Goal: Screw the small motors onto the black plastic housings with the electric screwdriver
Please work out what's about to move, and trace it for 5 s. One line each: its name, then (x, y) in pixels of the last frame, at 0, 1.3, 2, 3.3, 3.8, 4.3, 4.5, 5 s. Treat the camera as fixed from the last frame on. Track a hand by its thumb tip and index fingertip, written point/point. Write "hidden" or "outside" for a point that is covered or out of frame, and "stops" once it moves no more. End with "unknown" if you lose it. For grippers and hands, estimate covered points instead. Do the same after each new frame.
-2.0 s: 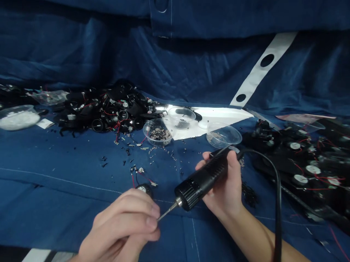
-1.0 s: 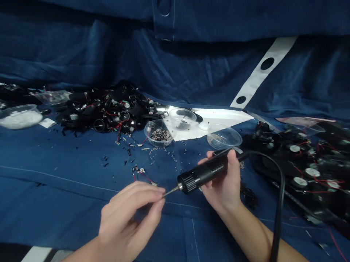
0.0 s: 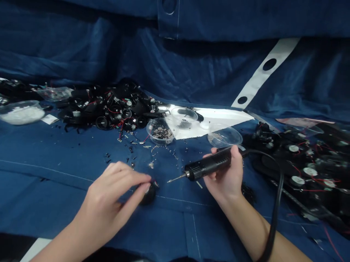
small round motor with red wires: (148, 192) (157, 187) (157, 185) (160, 182) stops
left hand: (144, 183)/(152, 181) (149, 197)/(160, 199) (154, 192)/(158, 197) (154, 190)/(156, 192) (159, 197)/(163, 198) (151, 192)/(153, 195) (152, 188)/(156, 188) (154, 189)/(155, 192)
right hand: (234, 143)/(213, 152) (234, 142)/(213, 152) (224, 148)/(212, 155) (208, 161)/(205, 159) (207, 161)/(205, 159) (206, 160)/(204, 158) stops

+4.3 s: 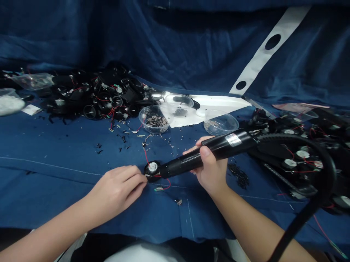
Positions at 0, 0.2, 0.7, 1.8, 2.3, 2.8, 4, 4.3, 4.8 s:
black corded electric screwdriver: (206, 154) (206, 154) (205, 154) (211, 157) (212, 157) (162, 137) (203, 132) (206, 135) (212, 134)
left hand: (144, 180)/(147, 183) (145, 176)/(149, 177) (147, 177)/(149, 180) (148, 175)/(148, 180) (148, 176)/(147, 181) (145, 178)/(148, 166) (123, 136)/(126, 134) (133, 96)/(139, 95) (125, 85)/(126, 87)
right hand: (200, 145)/(199, 144) (199, 145)/(199, 144) (197, 145)/(198, 144) (201, 151)/(200, 146) (185, 156)/(190, 148) (140, 150)/(145, 140) (195, 125)/(195, 121) (196, 136)/(200, 121) (201, 137)/(204, 122)

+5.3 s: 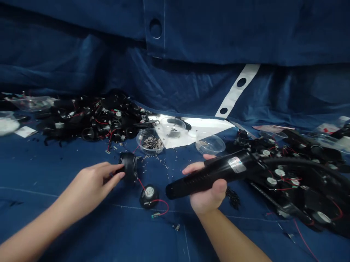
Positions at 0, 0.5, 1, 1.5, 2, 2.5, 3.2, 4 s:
black corded electric screwdriver: (211, 176) (195, 173) (193, 172) (194, 168) (194, 169) (195, 169) (242, 174) (313, 245)
small round motor with red wires: (149, 196) (149, 196) (149, 196) (149, 196) (149, 196) (148, 204) stops
oblong black plastic housing: (129, 166) (117, 176) (116, 190) (116, 194) (131, 214) (127, 218) (133, 206) (132, 202)
left hand: (122, 174)/(123, 168) (138, 205)/(157, 183) (106, 198)/(134, 190) (125, 209)/(131, 192) (145, 219)/(143, 209) (137, 220)/(141, 212) (139, 212)/(144, 204) (170, 178)/(171, 182)
right hand: (222, 178)/(203, 157) (202, 172)/(192, 158) (199, 168)/(190, 157) (200, 165)/(189, 155) (199, 166)/(189, 156) (194, 167)/(189, 157) (254, 175)/(234, 156) (345, 247)/(309, 232)

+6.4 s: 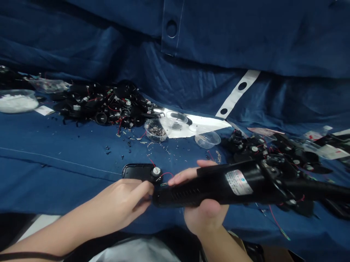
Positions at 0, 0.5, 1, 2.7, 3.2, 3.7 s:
black corded electric screwdriver: (195, 159) (176, 134) (166, 137) (168, 136) (174, 133) (171, 136)
left hand: (146, 199)/(149, 199) (149, 172)/(154, 166) (152, 169)/(157, 164) unknown

